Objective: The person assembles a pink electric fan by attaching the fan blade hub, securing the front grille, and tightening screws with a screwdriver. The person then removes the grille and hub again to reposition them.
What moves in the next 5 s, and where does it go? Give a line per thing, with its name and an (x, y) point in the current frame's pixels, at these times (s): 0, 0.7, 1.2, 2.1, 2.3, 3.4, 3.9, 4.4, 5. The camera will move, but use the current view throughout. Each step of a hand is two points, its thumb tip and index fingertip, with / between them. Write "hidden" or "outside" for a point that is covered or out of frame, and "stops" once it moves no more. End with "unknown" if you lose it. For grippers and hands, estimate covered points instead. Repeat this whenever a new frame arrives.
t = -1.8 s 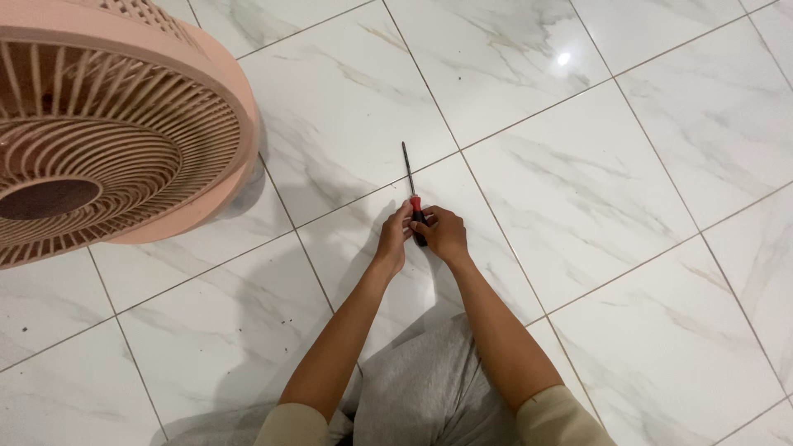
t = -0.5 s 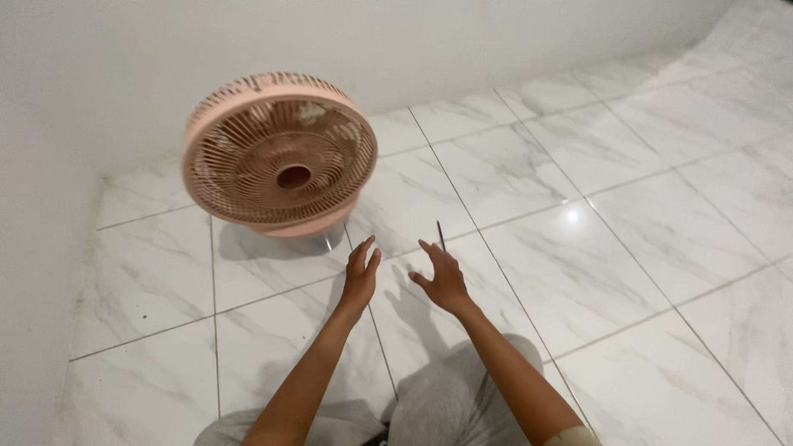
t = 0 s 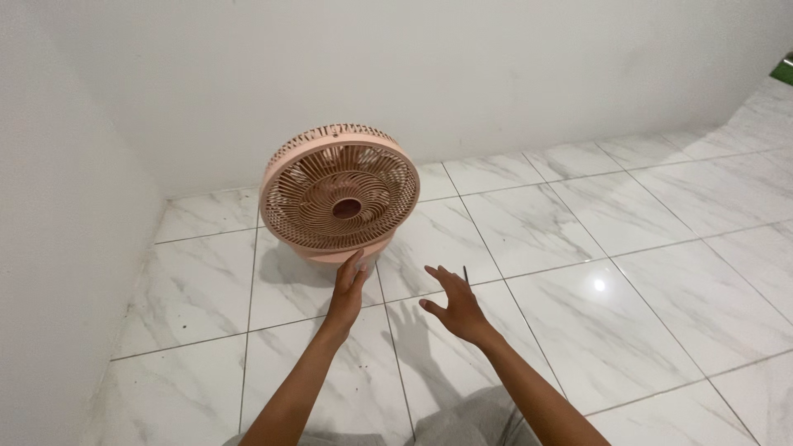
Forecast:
red and black screwdriver: (467, 279) (467, 279) (467, 279) (467, 279) (467, 279) (467, 279) (482, 297) (486, 295) (489, 283)
left hand: (364, 264)/(360, 251) (319, 228)/(297, 200) (303, 182)/(272, 154) (296, 198)/(267, 170) (313, 218)/(289, 187) (440, 313)/(435, 300) (462, 315)/(459, 320) (472, 311)/(470, 316) (468, 294)/(460, 278)
right hand: (421, 305)/(429, 270) (400, 258)/(413, 210) (367, 186)/(388, 131) (386, 197)/(400, 142) (396, 212)/(413, 159) (485, 328)/(497, 306) (472, 336)/(484, 326) (471, 336)/(480, 328) (477, 325)/(479, 313)

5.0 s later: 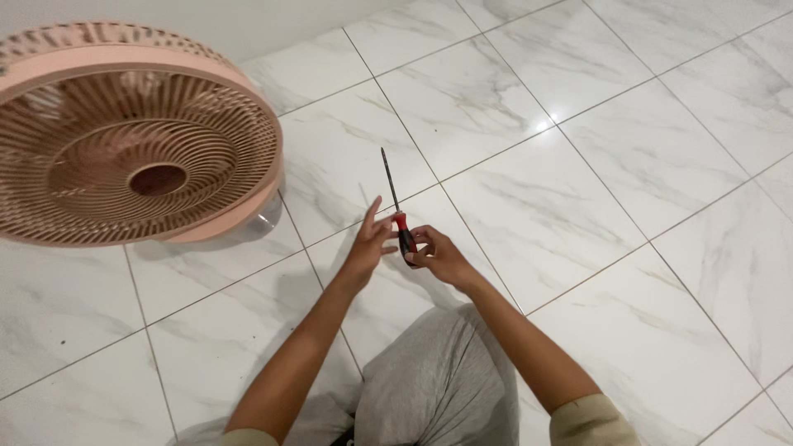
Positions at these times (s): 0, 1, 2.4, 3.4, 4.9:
red and black screwdriver: (400, 221) (274, 258) outside outside outside
left hand: (390, 220)/(380, 198) (227, 231)/(218, 221) outside outside outside
right hand: (406, 255)/(408, 237) (321, 311)/(319, 265) unknown

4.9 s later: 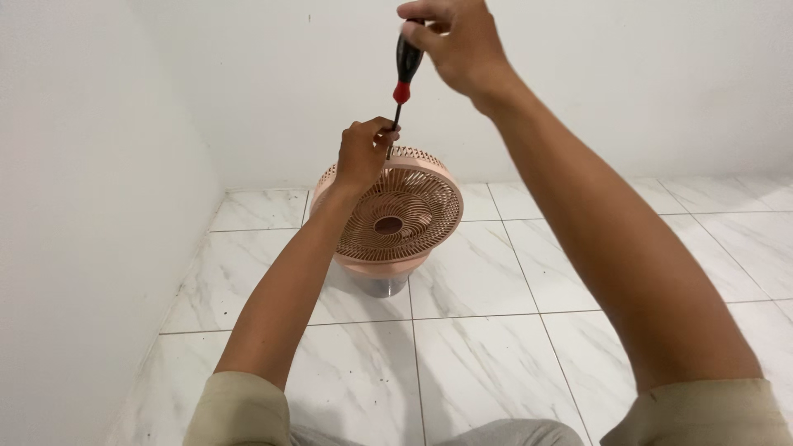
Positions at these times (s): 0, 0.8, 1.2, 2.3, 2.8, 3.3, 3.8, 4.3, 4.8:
right hand: (405, 28)/(403, 13) (399, 32)/(403, 22) (385, 45)/(415, 40) (409, 37)/(405, 7) (398, 42)/(422, 39) (390, 32)/(391, 14) (401, 27)/(408, 21) (406, 16)/(414, 27) (407, 15)/(419, 19)

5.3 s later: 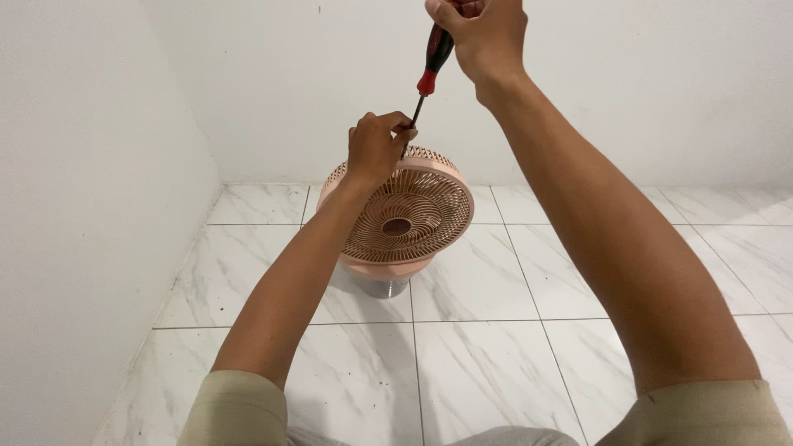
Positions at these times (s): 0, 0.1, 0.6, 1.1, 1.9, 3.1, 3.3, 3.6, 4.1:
right hand: (435, 7)/(446, 17) (441, 10)/(454, 21) (423, 6)/(436, 12) (427, 7)/(435, 9) (435, 11)/(429, 2) (434, 21)/outside (422, 26)/outside (423, 29)/outside (421, 45)/outside

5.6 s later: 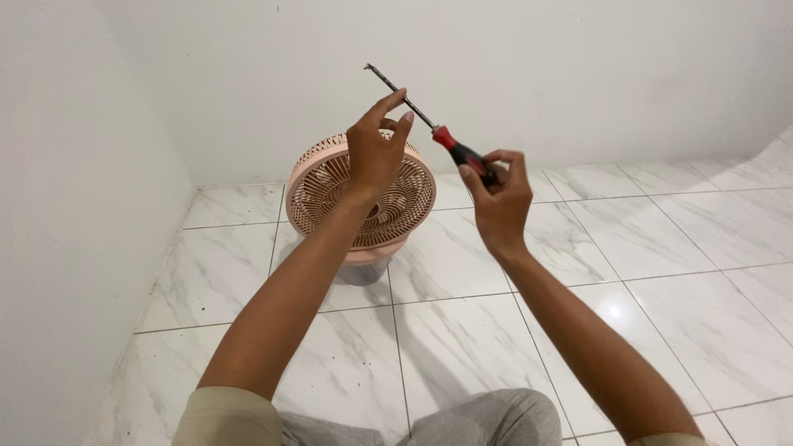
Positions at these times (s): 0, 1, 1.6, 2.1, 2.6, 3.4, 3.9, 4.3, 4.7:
red and black screwdriver: (441, 134) (461, 218) (460, 230) (460, 232) (464, 237) (465, 294) (462, 308) stops
small metal screw: (367, 67) (445, 130) (439, 150) (441, 152) (452, 156) (463, 242) (459, 261) stops
left hand: (413, 115)/(404, 88) (460, 179)/(429, 134) (458, 188)/(436, 143) (459, 192)/(438, 145) (460, 211)/(458, 199) (462, 302)/(461, 301) (461, 318)/(460, 318) stops
right hand: (466, 166)/(486, 159) (457, 253)/(466, 234) (460, 263)/(468, 244) (460, 263)/(468, 245) (461, 268)/(470, 250) (465, 313)/(465, 310) (463, 325)/(466, 323) stops

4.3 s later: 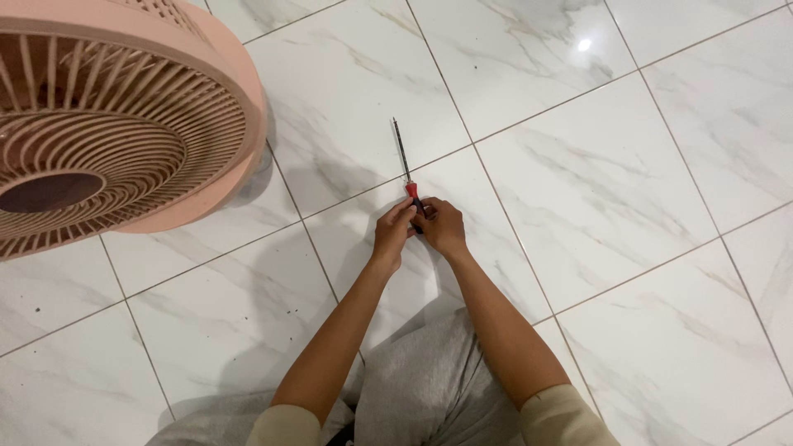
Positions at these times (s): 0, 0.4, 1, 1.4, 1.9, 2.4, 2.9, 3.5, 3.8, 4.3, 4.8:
red and black screwdriver: (411, 190) (410, 188) (412, 190) (409, 205) stops
small metal screw: (394, 119) (391, 123) (393, 130) (389, 137) hidden hidden hidden hidden hidden hidden hidden
left hand: (412, 208)/(413, 198) (413, 207)/(413, 198) (418, 210)/(413, 200) (395, 231)/(386, 210) (322, 275)/(310, 239) (157, 290)/(122, 237) outside outside outside outside outside
right hand: (414, 215)/(418, 207) (412, 211)/(419, 203) (415, 214)/(421, 203) (407, 228)/(430, 195) (379, 255)/(403, 203) (293, 267)/(303, 185) (45, 194)/outside outside outside outside outside

